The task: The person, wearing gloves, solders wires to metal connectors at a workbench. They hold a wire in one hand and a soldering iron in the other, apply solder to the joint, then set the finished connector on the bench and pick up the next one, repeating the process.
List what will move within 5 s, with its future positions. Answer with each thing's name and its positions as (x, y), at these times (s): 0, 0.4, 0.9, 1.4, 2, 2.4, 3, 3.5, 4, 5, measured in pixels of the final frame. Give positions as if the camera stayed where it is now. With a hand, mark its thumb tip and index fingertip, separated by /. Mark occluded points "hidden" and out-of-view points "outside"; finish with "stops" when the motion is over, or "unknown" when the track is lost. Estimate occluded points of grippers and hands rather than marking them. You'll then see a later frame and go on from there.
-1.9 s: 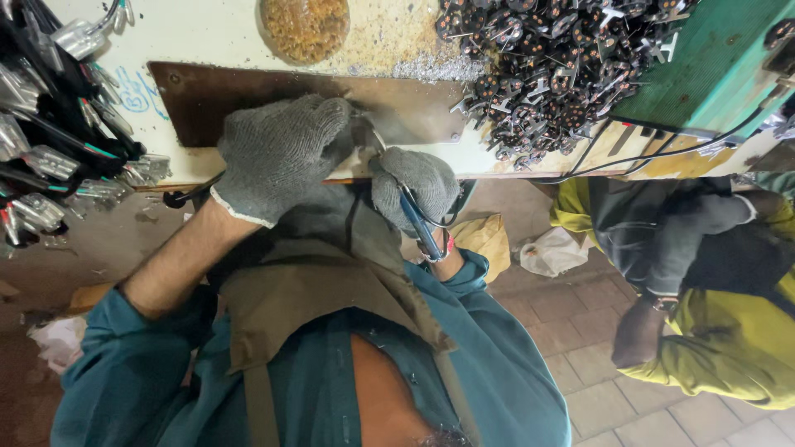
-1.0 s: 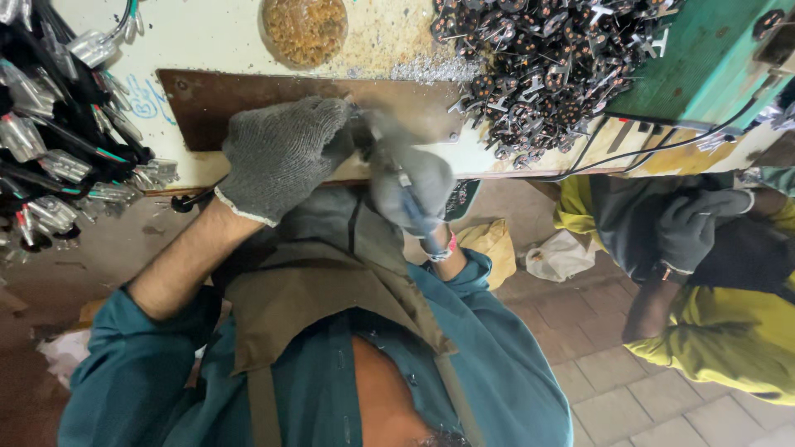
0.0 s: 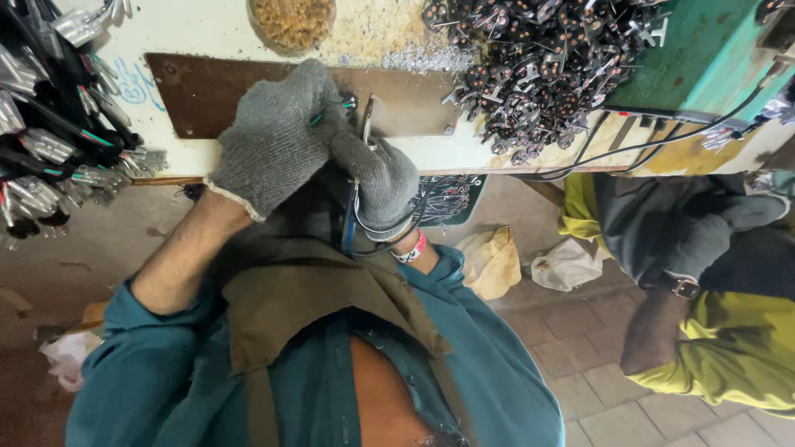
blue-handled soldering iron: (355, 186) (382, 175) (373, 167) (376, 162) (378, 155) (402, 161) (368, 129) (371, 167) (357, 152) (383, 147)
black cable with red and green wires: (318, 119) (314, 124) (282, 144) (287, 133) (296, 123) (226, 64) (280, 91) (306, 125) (300, 105) (317, 104)
round black connector with metal tab: (349, 102) (324, 96) (290, 106) (296, 94) (299, 82) (222, 20) (281, 54) (321, 106) (311, 90) (330, 98)
left hand: (342, 103)/(328, 89) (303, 140)/(304, 111) (270, 155)/(264, 140) (290, 149)/(280, 131) (290, 135)/(281, 123) (231, 81)/(222, 86) (271, 94)/(271, 83) (297, 128)/(297, 109) (290, 112)/(288, 90) (320, 116)/(314, 102)
right hand: (350, 152)/(341, 131) (325, 151)/(341, 138) (310, 152)/(343, 117) (321, 151)/(363, 110) (318, 147)/(329, 119) (357, 121)/(401, 107) (323, 98)/(343, 79) (339, 126)/(356, 116) (306, 121)/(334, 106) (340, 133)/(368, 106)

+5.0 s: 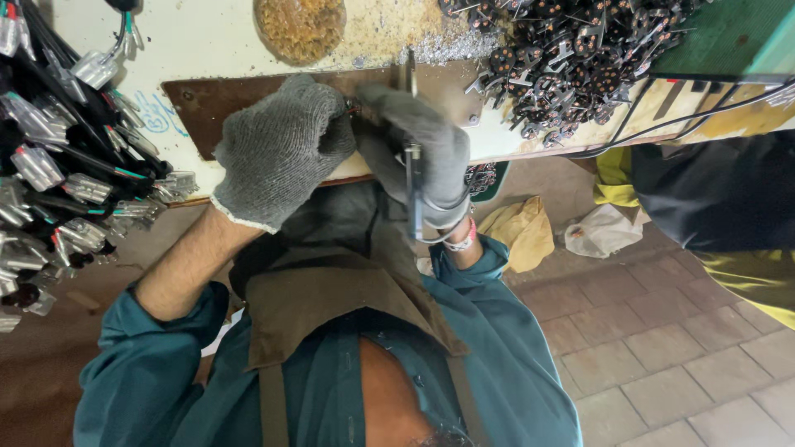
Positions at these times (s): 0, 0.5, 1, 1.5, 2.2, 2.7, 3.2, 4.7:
blue-handled soldering iron: (414, 155) (413, 192) (402, 196) (390, 196) (395, 189) (483, 143) (467, 161) (445, 186)
right hand: (367, 145)/(395, 116) (383, 169)/(388, 159) (382, 183)/(376, 164) (371, 182)/(368, 176) (371, 175)/(373, 157) (425, 103)/(436, 90) (426, 103)/(442, 101) (407, 161)/(417, 140)

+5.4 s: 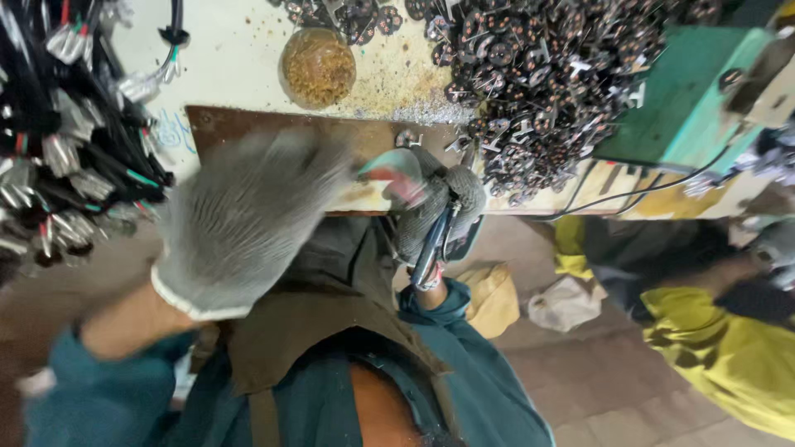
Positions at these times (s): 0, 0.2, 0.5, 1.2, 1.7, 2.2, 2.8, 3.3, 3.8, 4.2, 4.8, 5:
blue-handled soldering iron: (447, 214) (448, 208) (445, 208) (479, 228) (431, 217) (424, 216) (427, 214) (430, 209) (428, 199) (429, 204) (422, 213) (417, 197)
round black connector with metal tab: (406, 139) (406, 139) (406, 139) (406, 139) (406, 139) (406, 139) (406, 139) (406, 139) (406, 150) (396, 154) (384, 157) (372, 150)
black cable with red and green wires: hidden hidden hidden (364, 221) (337, 179) (352, 191) (351, 195) (355, 194) (267, 101) (322, 153) stops
right hand: (483, 202)/(487, 206) (433, 184)/(439, 182) (434, 180)/(444, 176) (456, 180)/(447, 182) (391, 197)/(435, 181) (359, 198)/(375, 191) (362, 211)/(389, 186) (367, 195)/(383, 186) (387, 162)/(426, 155) (386, 177)/(421, 168) (388, 186)/(403, 171) (375, 186)/(410, 166)

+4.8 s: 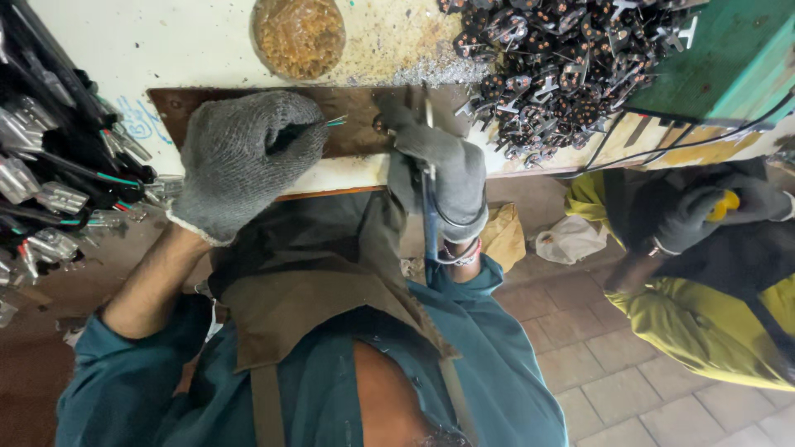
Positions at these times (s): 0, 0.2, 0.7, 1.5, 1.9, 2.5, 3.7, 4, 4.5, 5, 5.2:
blue-handled soldering iron: (429, 184) (422, 170) (401, 172) (410, 204) (397, 206) (395, 202) (495, 220) (433, 222) (409, 188) (414, 186) (415, 183)
round black connector with metal tab: (383, 123) (369, 119) (350, 118) (349, 116) (349, 116) (349, 116) (348, 116) (348, 118) (374, 111) (374, 124) (368, 112)
black cable with red and green wires: (317, 125) (316, 126) (328, 127) (340, 127) (345, 124) (342, 122) (343, 125) (345, 123) (345, 142) (329, 150) (326, 145)
left hand: (321, 138)/(310, 127) (321, 136)/(312, 126) (328, 137)/(319, 126) (332, 146)/(328, 129) (342, 148)/(338, 127) (344, 144)/(335, 131) (339, 146)/(335, 132) (339, 141)/(335, 131) (360, 162)/(353, 125) (323, 170)/(332, 125) (322, 162)/(331, 114)
right hand: (390, 155)/(405, 140) (376, 159)/(413, 136) (355, 144)/(389, 132) (380, 192)/(384, 176) (386, 194)/(376, 177) (380, 185)/(383, 176) (496, 197)/(475, 168) (405, 188)/(397, 169) (357, 171)/(383, 149) (353, 161)/(380, 143) (358, 172)/(381, 147)

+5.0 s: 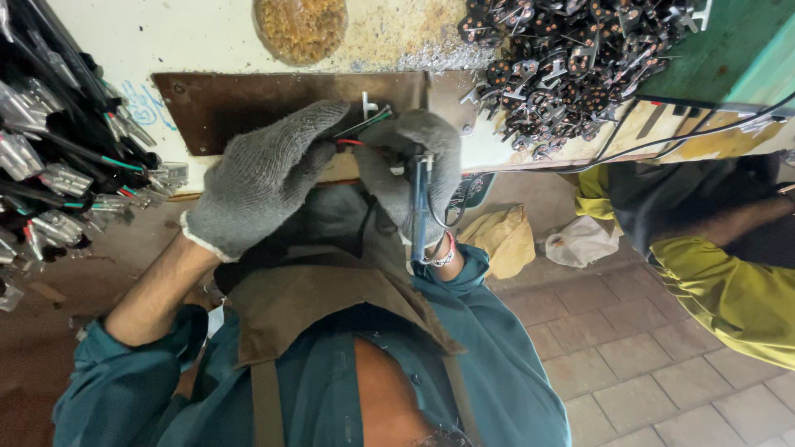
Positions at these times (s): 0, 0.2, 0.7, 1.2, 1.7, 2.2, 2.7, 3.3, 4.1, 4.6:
blue-handled soldering iron: (421, 174) (422, 170) (421, 191) (409, 188) (384, 215) (430, 184) (430, 170) (458, 158) (395, 167) (396, 160)
round black connector with metal tab: (380, 109) (374, 96) (379, 96) (345, 113) (337, 130) (322, 90) (351, 112) hidden hidden (344, 111)
black cable with red and green wires: (335, 137) (331, 130) (358, 130) (330, 150) (332, 154) (315, 144) (353, 146) (217, 6) (338, 144) (347, 133)
left hand: (329, 157)/(338, 110) (328, 148)/(337, 98) (351, 151)/(363, 126) (324, 159)/(320, 157) (304, 175)/(306, 163) (312, 154)/(307, 147) (346, 160)/(342, 159) (242, 13)/(231, 7) (328, 146)/(326, 131) (341, 145)/(334, 130)
right hand: (359, 148)/(387, 129) (364, 160)/(387, 132) (369, 159)/(384, 144) (352, 175)/(398, 143) (342, 192)/(351, 171) (375, 163)/(389, 156) (367, 149)/(409, 149) (410, 128)/(450, 120) (355, 149)/(369, 129) (342, 152)/(373, 116)

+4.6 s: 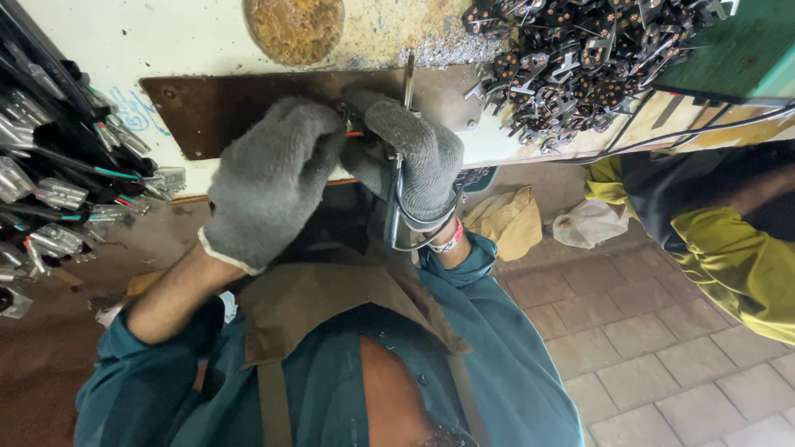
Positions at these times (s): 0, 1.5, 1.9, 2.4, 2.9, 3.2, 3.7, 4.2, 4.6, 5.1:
blue-handled soldering iron: (399, 159) (413, 189) (417, 186) (410, 186) (400, 194) (402, 184) (470, 141) (450, 166) (437, 148) (388, 167)
black cable with red and green wires: (348, 133) (209, 191) (212, 194) (212, 190) (203, 193) (208, 194) (206, 184) (201, 203) (190, 213) hidden
left hand: (342, 145)/(334, 132) (348, 123)/(337, 119) (343, 127)/(332, 127) (349, 115)/(333, 121) (348, 117)/(333, 124) (350, 127)/(335, 121) (347, 124)/(346, 107) (352, 130)/(342, 116) (336, 129)/(326, 122) (332, 120)/(326, 121)
right hand: (344, 150)/(375, 115) (377, 176)/(397, 155) (381, 181)/(396, 168) (390, 164)/(401, 157) (370, 186)/(374, 168) (372, 169)/(384, 150) (406, 92)/(435, 76) (404, 100)/(429, 96) (394, 113)/(421, 95) (371, 144)/(368, 125)

